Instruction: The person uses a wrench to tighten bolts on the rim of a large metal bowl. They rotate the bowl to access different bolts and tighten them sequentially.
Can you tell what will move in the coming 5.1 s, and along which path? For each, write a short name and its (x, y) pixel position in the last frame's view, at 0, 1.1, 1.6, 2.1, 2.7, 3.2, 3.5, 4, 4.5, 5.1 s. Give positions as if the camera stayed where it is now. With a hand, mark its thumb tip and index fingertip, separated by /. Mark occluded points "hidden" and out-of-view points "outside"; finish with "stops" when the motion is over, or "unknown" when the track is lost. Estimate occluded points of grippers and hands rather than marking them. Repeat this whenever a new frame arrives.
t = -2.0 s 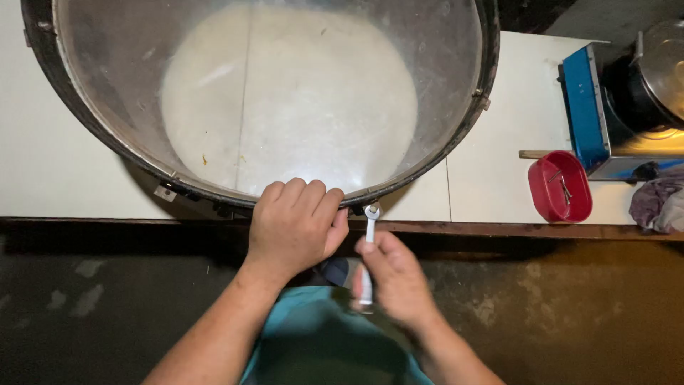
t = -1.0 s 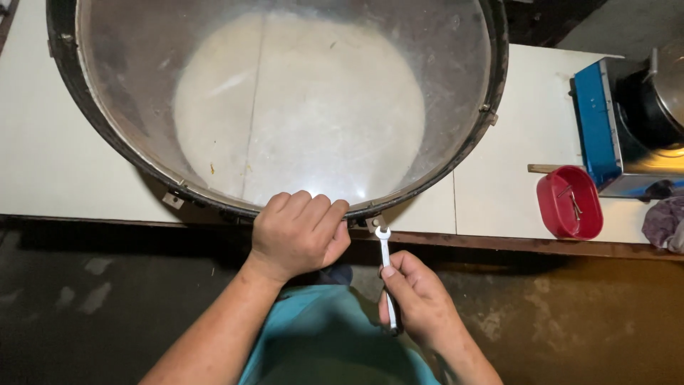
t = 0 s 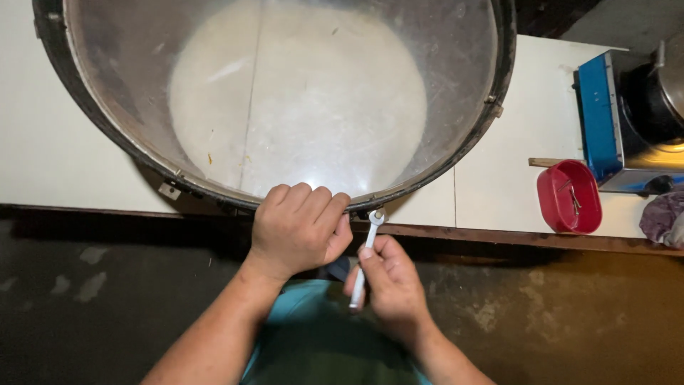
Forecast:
silver open-end wrench: (366, 260) (387, 268) (380, 269) (369, 265) (416, 221) (404, 273) (380, 275) (367, 267) (414, 232) (392, 277)
right hand: (363, 249)/(361, 256) (384, 271)/(384, 279) (379, 272)/(379, 281) (366, 267)/(367, 274) (425, 218)/(421, 215) (404, 283)/(403, 290) (378, 277)/(376, 288) (364, 268)/(362, 276) (414, 234)/(415, 234) (394, 277)/(393, 280)

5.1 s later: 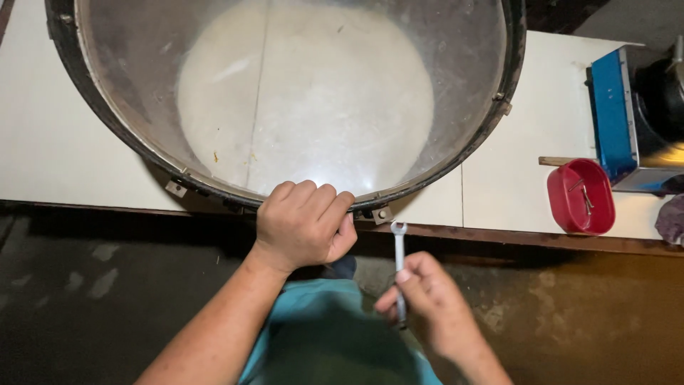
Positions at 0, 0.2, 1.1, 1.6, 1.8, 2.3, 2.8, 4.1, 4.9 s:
silver open-end wrench: (400, 272) (382, 270) (425, 218) (408, 271) (390, 273) (374, 268) (403, 255) (366, 260) (396, 267)
left hand: (343, 210)/(343, 203) (344, 209)/(343, 204) (346, 214)/(346, 199) (338, 217)/(337, 210) (337, 218)/(338, 211) (339, 217)/(337, 210) (340, 218)/(338, 213) (339, 216)/(338, 209) (372, 232)/(329, 219)
right hand: (402, 272)/(401, 275) (380, 270)/(381, 276) (431, 208)/(433, 204) (410, 284)/(410, 286) (388, 276)/(387, 283) (371, 271)/(372, 278) (404, 258)/(402, 259) (364, 255)/(364, 263) (398, 269)/(392, 272)

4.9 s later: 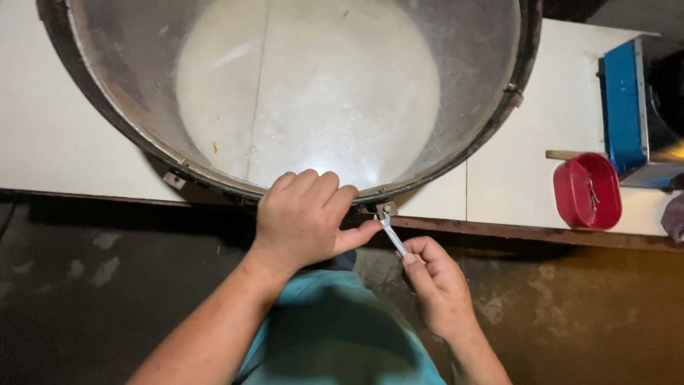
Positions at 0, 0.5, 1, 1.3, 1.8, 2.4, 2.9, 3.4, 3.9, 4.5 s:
silver open-end wrench: (405, 255) (397, 254) (378, 253) (421, 206) (398, 271) (387, 260) (384, 255) (464, 222) (384, 257) (427, 211)
left hand: (384, 218)/(340, 204) (387, 223)/(341, 204) (377, 211)/(340, 204) (366, 209)/(347, 198) (351, 203)/(339, 208) (349, 202)/(343, 202) (349, 206)/(341, 202) (350, 205)/(345, 207) (351, 201)/(342, 201) (353, 209)/(351, 196)
right hand: (407, 257)/(400, 259) (400, 261)/(393, 261) (375, 254)/(370, 251) (421, 205)/(419, 203) (394, 269)/(398, 276) (384, 254)/(382, 262) (381, 250)/(379, 252) (466, 228)/(460, 223) (381, 253)/(382, 258) (422, 212)/(421, 208)

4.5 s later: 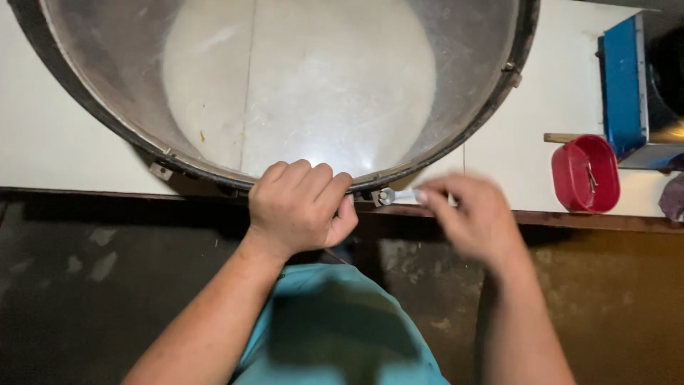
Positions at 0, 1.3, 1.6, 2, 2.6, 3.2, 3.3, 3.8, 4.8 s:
silver open-end wrench: (422, 196) (404, 227) (434, 187) (386, 254) (377, 242) (441, 225) (459, 211) (449, 173) (439, 173)
left hand: (345, 195)/(343, 182) (341, 193)/(332, 193) (332, 192)/(330, 192) (334, 194)/(331, 193) (335, 196)/(331, 193) (337, 201)/(336, 189) (336, 200)/(338, 188) (339, 201)/(339, 187) (347, 269)/(361, 256)
right hand: (417, 197)/(416, 193) (404, 222)/(401, 224) (440, 188)/(437, 188) (385, 252)/(385, 258) (374, 239)/(374, 243) (439, 230)/(432, 222) (464, 222)/(457, 214) (449, 180)/(448, 175) (378, 196)/(391, 200)

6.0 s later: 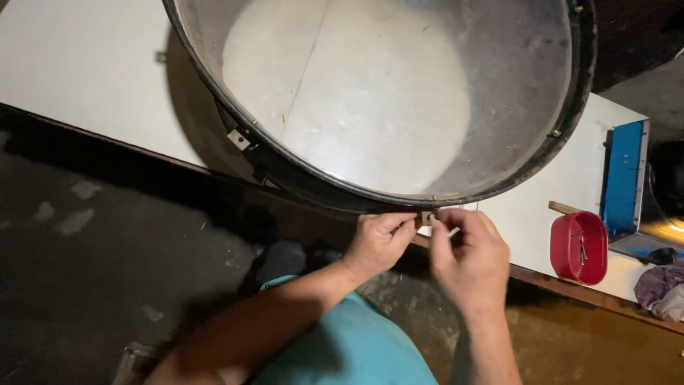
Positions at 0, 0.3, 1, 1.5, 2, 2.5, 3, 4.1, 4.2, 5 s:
left hand: (411, 220)/(421, 214) (412, 223)/(424, 216) (415, 220)/(418, 224) (411, 218)/(429, 208) (402, 226)/(383, 228) (393, 224)/(384, 225) (377, 229)/(402, 213) (257, 241)/(266, 226) (246, 243)/(251, 231) (212, 266)/(211, 270)
right hand: (437, 222)/(442, 221) (430, 217)/(439, 228) (434, 218)/(441, 220) (435, 218)/(436, 216) (437, 222)/(440, 215) (445, 223)/(451, 221) (442, 221)/(448, 235) (439, 215)/(448, 236) (442, 215)/(449, 236) (433, 212)/(445, 229)

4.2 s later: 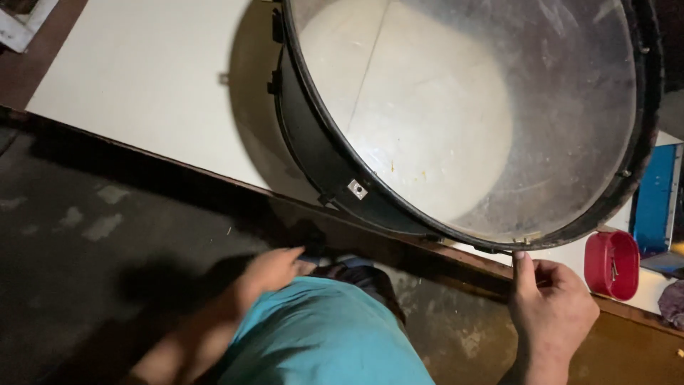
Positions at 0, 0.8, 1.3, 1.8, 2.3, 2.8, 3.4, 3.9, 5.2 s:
left hand: (303, 264)/(302, 249) (257, 281)/(255, 283) (228, 278)/(230, 285) (270, 272)/(262, 276) (253, 273)/(247, 278) (257, 279)/(250, 282) (258, 275)/(252, 274) (262, 272)/(251, 267) (260, 271)/(254, 271)

